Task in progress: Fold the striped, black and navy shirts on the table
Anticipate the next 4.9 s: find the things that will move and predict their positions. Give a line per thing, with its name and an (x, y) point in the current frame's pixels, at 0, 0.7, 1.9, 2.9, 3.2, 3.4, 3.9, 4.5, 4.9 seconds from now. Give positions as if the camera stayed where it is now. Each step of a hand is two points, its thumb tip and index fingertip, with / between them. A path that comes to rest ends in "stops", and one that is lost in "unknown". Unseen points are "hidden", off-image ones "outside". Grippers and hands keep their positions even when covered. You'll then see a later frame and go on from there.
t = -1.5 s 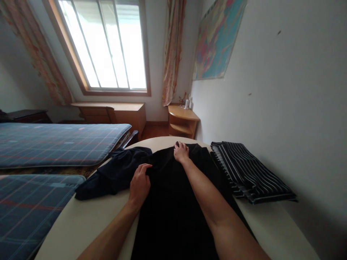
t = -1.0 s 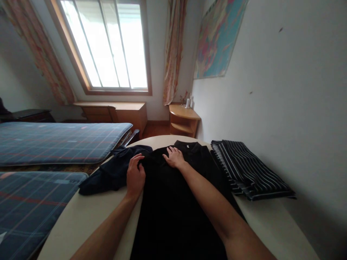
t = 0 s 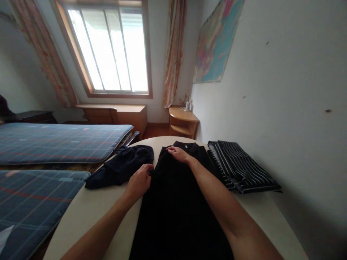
black collared shirt: (180, 199) (179, 201) (178, 198) (181, 211) (182, 214) (182, 213) (179, 210) (181, 209) (194, 212)
left hand: (146, 176)/(153, 169) (151, 179)/(156, 179) (156, 179)/(159, 178) (150, 179)/(153, 178) (150, 179)/(148, 179) (150, 179)/(149, 178) (155, 178)/(153, 179) (163, 178)/(163, 177) (188, 180)/(187, 179)
right hand: (169, 152)/(166, 151) (170, 159)/(170, 156) (164, 155)/(164, 149) (157, 193)/(162, 173) (159, 192)/(162, 173) (161, 184)/(162, 174) (155, 164)/(161, 159) (166, 163)/(164, 153) (181, 160)/(180, 150)

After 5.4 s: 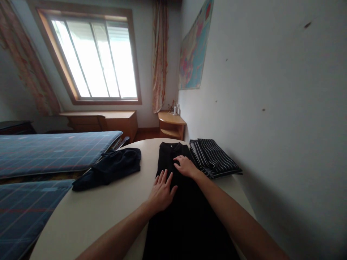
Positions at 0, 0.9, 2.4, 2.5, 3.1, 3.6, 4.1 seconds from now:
black collared shirt: (182, 200) (174, 195) stops
left hand: (176, 187)/(172, 174) (165, 184)/(166, 176) (165, 258)/(170, 255) (170, 255)/(172, 255) outside/(184, 245) outside/(189, 223) (185, 252)/(188, 250)

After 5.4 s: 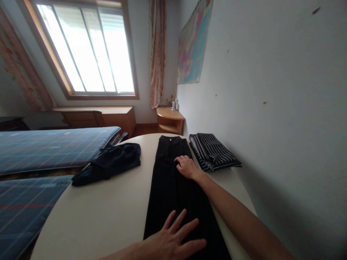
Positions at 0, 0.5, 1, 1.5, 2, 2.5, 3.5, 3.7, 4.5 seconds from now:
black collared shirt: (174, 191) (177, 188) (176, 184) (174, 178) (173, 177) (175, 180) (176, 181) (176, 182) (175, 186)
left hand: outside/(206, 244) (173, 193)/(176, 177) (171, 197)/(177, 177) (167, 183)/(172, 171) (167, 186)/(173, 171) (168, 185)/(172, 171) (169, 184)/(173, 171) (169, 183)/(172, 171) (168, 179)/(170, 170)
right hand: (178, 164)/(175, 162) (171, 153)/(173, 156) (167, 143)/(169, 144) (158, 139)/(159, 135) (158, 139)/(156, 139) (167, 141)/(168, 140) (170, 145)/(171, 148) (169, 153)/(173, 156) (167, 157)/(170, 157)

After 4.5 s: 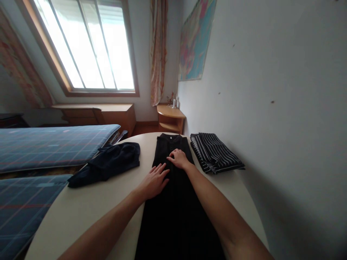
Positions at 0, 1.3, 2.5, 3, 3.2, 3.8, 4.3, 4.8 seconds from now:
black collared shirt: (175, 188) (171, 187) (172, 186) (170, 182) (169, 180) (170, 183) (170, 186) (169, 187)
left hand: (168, 181)/(170, 171) (174, 257)/(186, 240) (181, 252)/(196, 232) (178, 233)/(188, 205) (174, 225)/(184, 200) (163, 233)/(171, 199) (166, 236)/(177, 215) outside
right hand: (167, 158)/(170, 158) (172, 160)/(173, 161) (175, 161)/(180, 153) (169, 158)/(177, 149) (169, 155)/(176, 147) (171, 191)/(172, 175) (176, 208)/(170, 187) (179, 208)/(171, 186)

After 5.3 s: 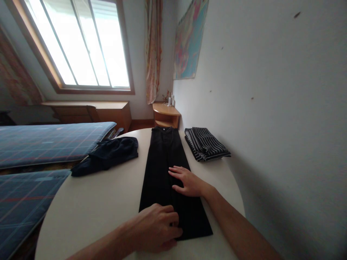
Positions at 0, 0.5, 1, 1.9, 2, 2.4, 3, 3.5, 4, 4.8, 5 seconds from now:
black collared shirt: (166, 170) (166, 169) (167, 171) (166, 174) (166, 174) (167, 175) (167, 174) (167, 182) (166, 166) (168, 182) (170, 199)
left hand: (176, 246)/(179, 237) (158, 197)/(161, 176) (158, 231)/(167, 199) (156, 243)/(157, 238) (156, 242)/(157, 237) (157, 234)/(161, 232) (145, 219)/(155, 217) (147, 229)/(160, 233) (152, 161)/(158, 159) (152, 186)/(159, 181) (154, 201)/(160, 194)
right hand: (174, 188)/(167, 172) (169, 195)/(162, 180) (168, 214)/(166, 189) (179, 242)/(176, 240) (179, 241)/(176, 241) (175, 254)/(170, 228) (178, 226)/(170, 209) (199, 238)/(190, 239) (182, 161)/(178, 158) (182, 184)/(179, 178) (185, 201)/(182, 193)

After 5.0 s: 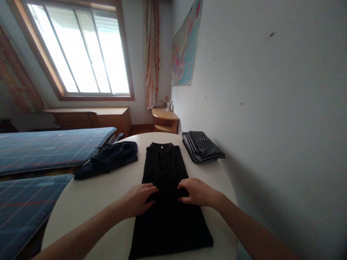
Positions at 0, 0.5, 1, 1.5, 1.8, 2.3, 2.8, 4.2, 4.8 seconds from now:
black collared shirt: (167, 199) (167, 195) (166, 188) (167, 204) (167, 194) (168, 202) (167, 203) (168, 197) (159, 189)
left hand: (152, 201)/(158, 194) (155, 183)/(158, 180) (154, 171)/(156, 169) (154, 179)/(155, 179) (153, 157)/(155, 156) (153, 171)/(155, 169) (150, 166)/(151, 166) (175, 187)/(173, 171) (166, 184)/(169, 172)
right hand: (181, 200)/(179, 193) (175, 181)/(174, 179) (175, 171)/(173, 168) (178, 181)/(175, 179) (176, 157)/(173, 156) (176, 170)/(173, 168) (181, 168)/(179, 166) (167, 162)/(166, 158) (183, 168)/(186, 167)

